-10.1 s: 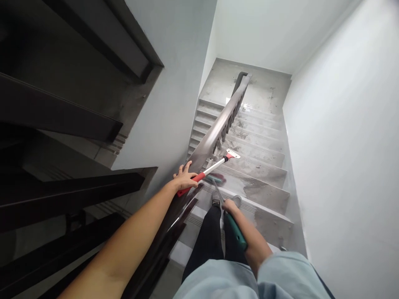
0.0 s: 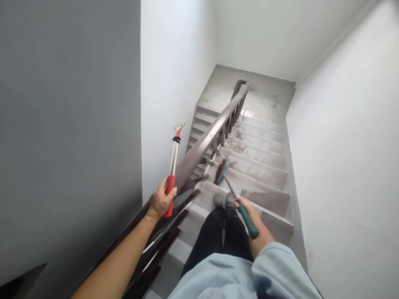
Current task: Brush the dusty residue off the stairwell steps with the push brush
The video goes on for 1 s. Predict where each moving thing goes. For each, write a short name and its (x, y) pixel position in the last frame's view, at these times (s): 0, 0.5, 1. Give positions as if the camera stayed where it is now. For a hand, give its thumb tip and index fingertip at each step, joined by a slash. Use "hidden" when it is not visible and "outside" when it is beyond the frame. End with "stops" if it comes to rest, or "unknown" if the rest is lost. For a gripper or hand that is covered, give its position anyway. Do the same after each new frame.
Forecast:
green push brush with metal pole: hidden (249, 218) (258, 216)

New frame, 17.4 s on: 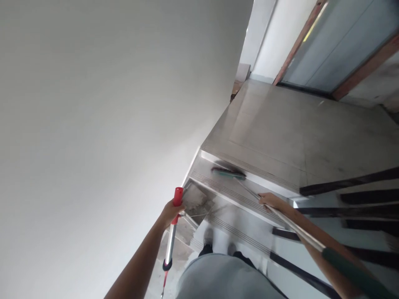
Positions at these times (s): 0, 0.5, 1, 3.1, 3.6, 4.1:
green push brush with metal pole: (290, 223) (277, 224) (260, 232) (263, 231) (266, 244) (246, 216)
red-handled metal scraper: (171, 241) (170, 244) (166, 250) (143, 275) outside outside
long-handled metal dustpan: (196, 203) (195, 208) (190, 213) (174, 219) (171, 224) (143, 267)
left hand: (187, 207)/(184, 204) (185, 209)/(183, 205) (180, 211)/(178, 207) (165, 230)/(165, 223) (155, 252)/(155, 244) (127, 298)/(131, 284)
right hand: (261, 202)/(257, 202) (257, 214)/(251, 205) (249, 229)/(242, 217) (274, 241)/(271, 237) (253, 238)/(260, 242) (235, 211)/(236, 211)

